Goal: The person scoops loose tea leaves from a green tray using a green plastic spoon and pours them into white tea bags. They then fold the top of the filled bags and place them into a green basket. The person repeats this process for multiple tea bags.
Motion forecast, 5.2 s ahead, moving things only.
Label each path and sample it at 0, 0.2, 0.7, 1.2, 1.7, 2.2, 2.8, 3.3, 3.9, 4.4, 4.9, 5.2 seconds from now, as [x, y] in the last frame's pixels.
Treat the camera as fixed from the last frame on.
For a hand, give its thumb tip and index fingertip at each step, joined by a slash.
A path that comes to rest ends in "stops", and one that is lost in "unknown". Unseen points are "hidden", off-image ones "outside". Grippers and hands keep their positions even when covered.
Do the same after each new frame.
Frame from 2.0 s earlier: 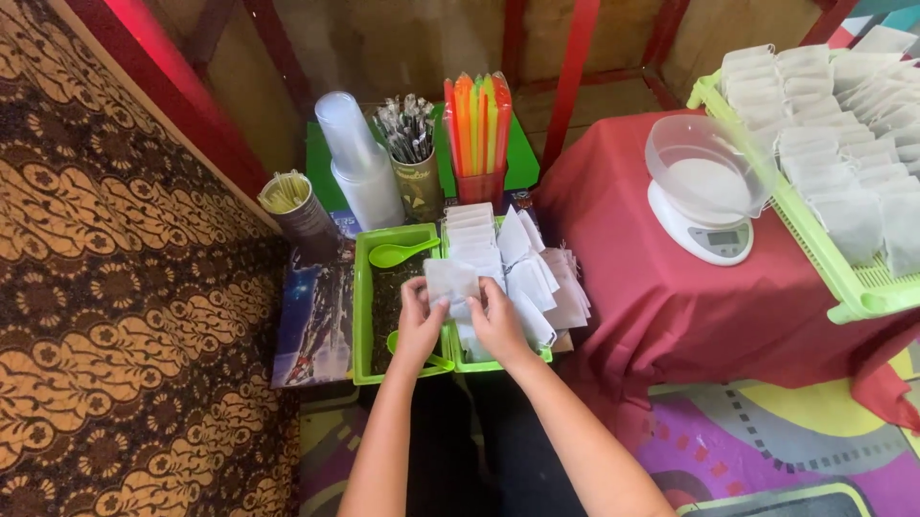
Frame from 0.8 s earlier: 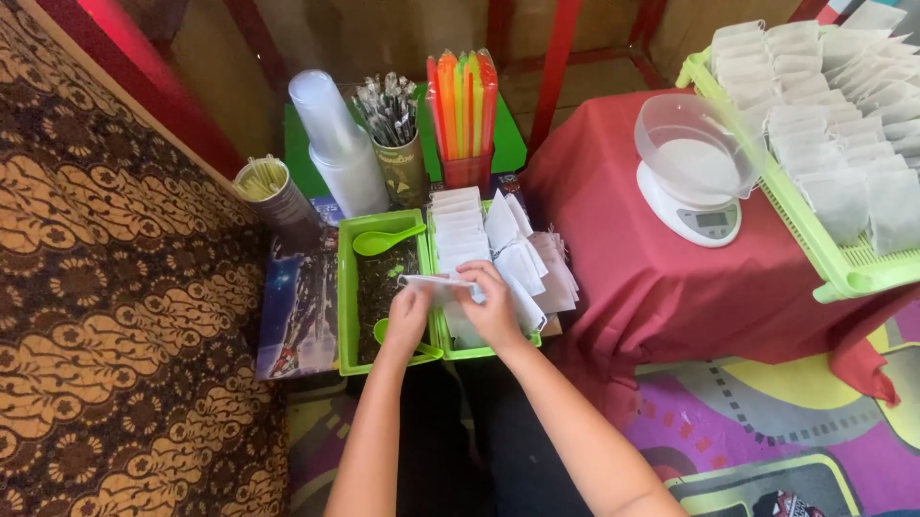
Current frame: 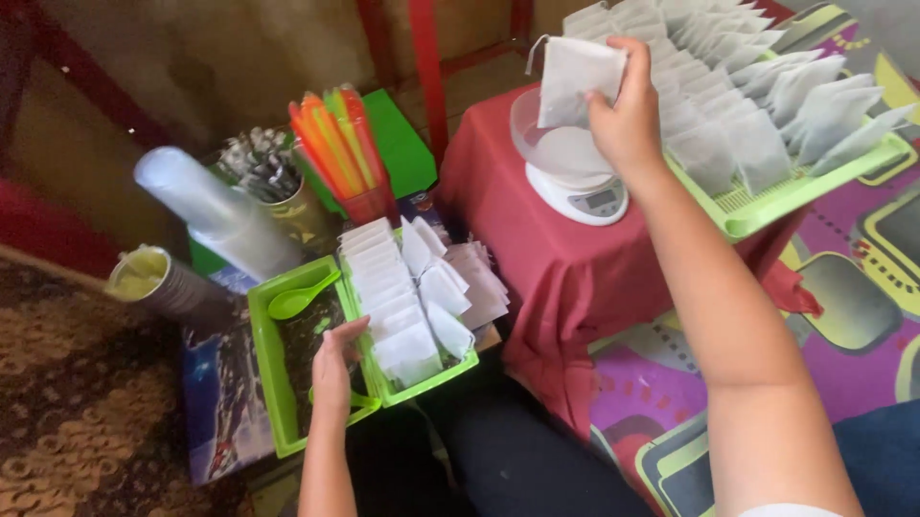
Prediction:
white filled tea bag: [578, 83] [575, 112] [575, 132] [575, 132] [575, 135] [559, 136] [555, 137] [562, 122] [571, 111] [479, 277] [465, 333] [449, 333]
right hand: [598, 96]/[610, 47] [590, 121]/[600, 67] [605, 110]/[612, 61] [649, 95]/[645, 78] [598, 121]/[606, 137] [593, 137]/[579, 127] [590, 135]/[581, 151] [586, 117]/[583, 111] [585, 124]/[577, 110] [502, 301]/[484, 281] [474, 375]/[468, 336] [454, 384]/[447, 344]

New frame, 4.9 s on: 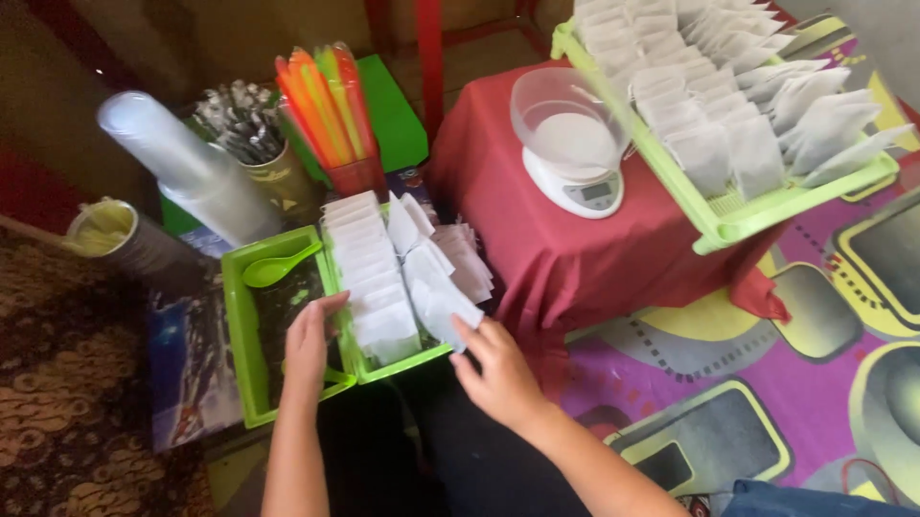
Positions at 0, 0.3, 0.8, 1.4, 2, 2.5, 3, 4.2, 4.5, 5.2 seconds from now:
white filled tea bag: [451, 313] [434, 311] stops
white drawstring tea bag: hidden hidden hidden hidden [476, 280] [500, 266] [386, 328] [302, 394] [349, 430] [202, 367]
left hand: [319, 303]/[346, 296] [313, 303]/[345, 299] [318, 301]/[346, 296] [321, 302]/[346, 297] [325, 302]/[348, 294] [330, 298]/[348, 292] [381, 323]/[390, 317] [335, 394]/[303, 358] [368, 430]/[361, 392] [240, 345]/[207, 339]
right hand: [456, 356]/[453, 316] [436, 363]/[431, 323] [438, 356]/[426, 331] [474, 306]/[464, 296] [466, 313]/[461, 307] [505, 280]/[501, 276] [408, 378]/[389, 366] [320, 387]/[289, 393] [358, 421]/[369, 419] [344, 393]/[339, 361]

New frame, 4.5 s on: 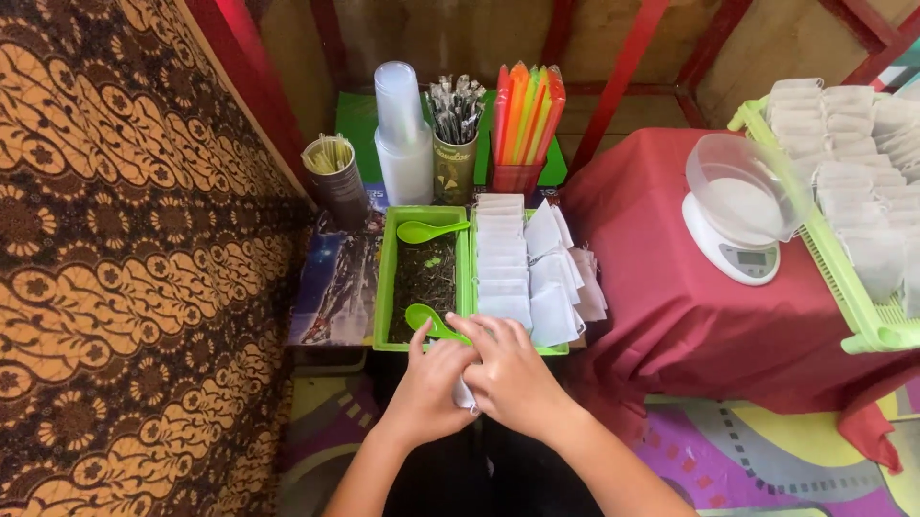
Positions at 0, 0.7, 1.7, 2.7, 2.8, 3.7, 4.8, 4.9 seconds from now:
white drawstring tea bag: [464, 391] [354, 294] [374, 270] [377, 271] [377, 270] [373, 267] [397, 282] [393, 284]
green plastic spoon: [431, 325] [431, 325] [439, 304] [424, 286] [424, 285] [432, 299] [415, 262] [403, 263]
left hand: [479, 398]/[485, 362] [388, 287]/[364, 273] [404, 266]/[385, 257] [406, 268]/[385, 251] [405, 266]/[385, 250] [394, 261]/[375, 244] [422, 285]/[400, 262] [418, 287]/[401, 264]
right hand: [472, 387]/[485, 389] [460, 360]/[461, 331] [453, 291]/[449, 286] [441, 279]/[433, 280] [442, 278]/[434, 279] [453, 280]/[440, 284] [435, 262]/[420, 256] [427, 281]/[406, 273]

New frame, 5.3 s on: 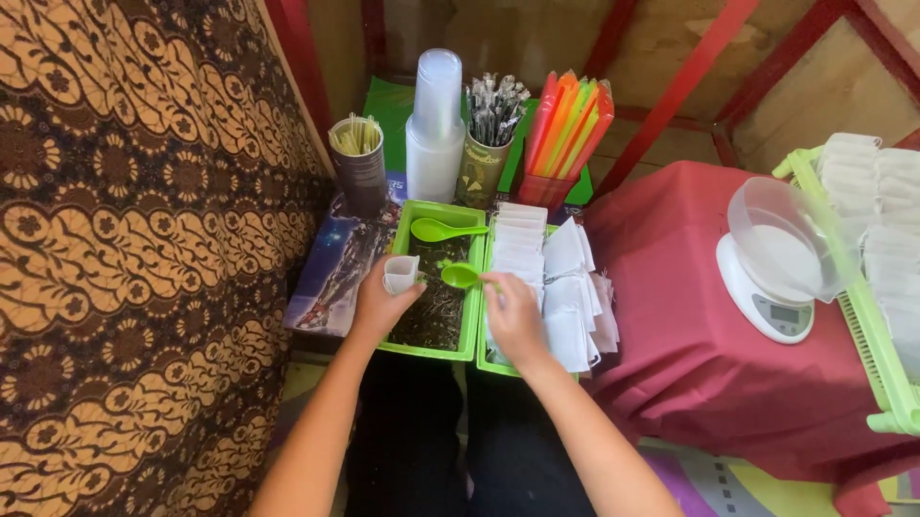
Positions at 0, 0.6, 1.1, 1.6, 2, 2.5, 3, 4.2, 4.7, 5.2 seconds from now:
white drawstring tea bag: [400, 276] [402, 280] [398, 279] [392, 282] [403, 288] [402, 294] [402, 294] [386, 282] [393, 287] [395, 288]
green plastic spoon: [467, 277] [447, 302] [445, 315] [464, 300] [466, 293] [434, 278] [414, 279] [424, 310] [440, 310] [440, 310]
right hand: [489, 288]/[478, 279] [474, 301]/[462, 301] [471, 301]/[458, 303] [508, 284]/[491, 288] [518, 280]/[500, 282] [463, 270]/[453, 267] [439, 307]/[426, 298] [434, 332]/[428, 323] [450, 330]/[446, 322] [452, 330]/[449, 323]

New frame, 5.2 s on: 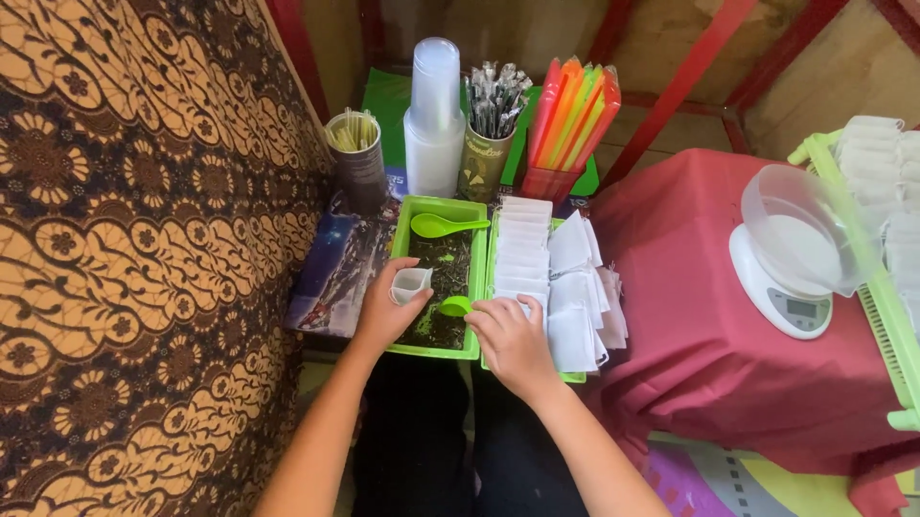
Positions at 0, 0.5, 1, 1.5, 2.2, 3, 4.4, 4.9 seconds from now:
green plastic spoon: [459, 306] [459, 306] [458, 314] [461, 324] [473, 301] [463, 275] [441, 272] [441, 275]
right hand: [472, 325]/[468, 319] [471, 332]/[468, 330] [477, 331]/[469, 331] [484, 316]/[473, 315] [514, 278]/[501, 281] [509, 258]/[494, 259] [460, 288]/[452, 281] [459, 292]/[450, 286]

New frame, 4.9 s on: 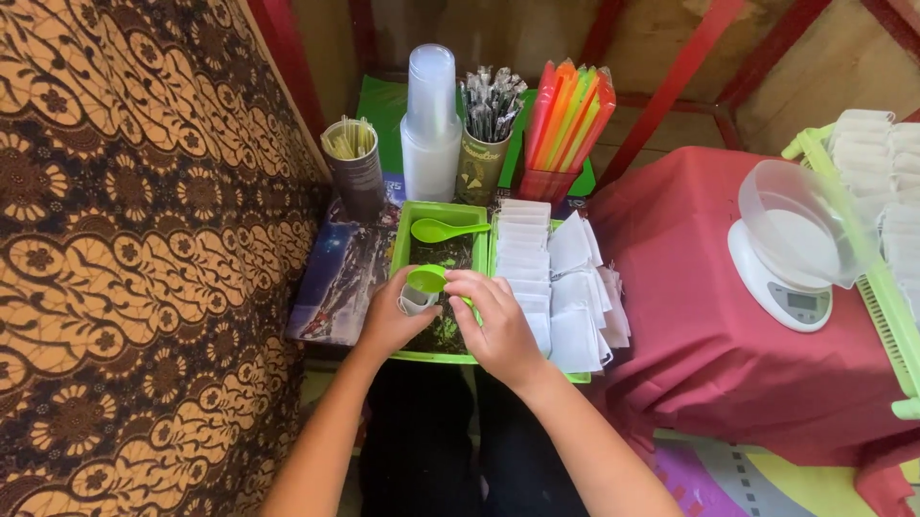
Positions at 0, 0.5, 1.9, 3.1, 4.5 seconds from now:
green plastic spoon: [434, 280] [429, 285] [468, 287] [481, 306] [478, 308]
left hand: [440, 312]/[427, 271] [437, 312]/[429, 271] [445, 311]/[434, 274] [440, 307]/[429, 270] [441, 293]/[432, 272]
right hand: [453, 296]/[444, 291] [449, 317]/[438, 309] [479, 305]/[464, 302] [519, 278]/[505, 277] [494, 320]/[494, 311]

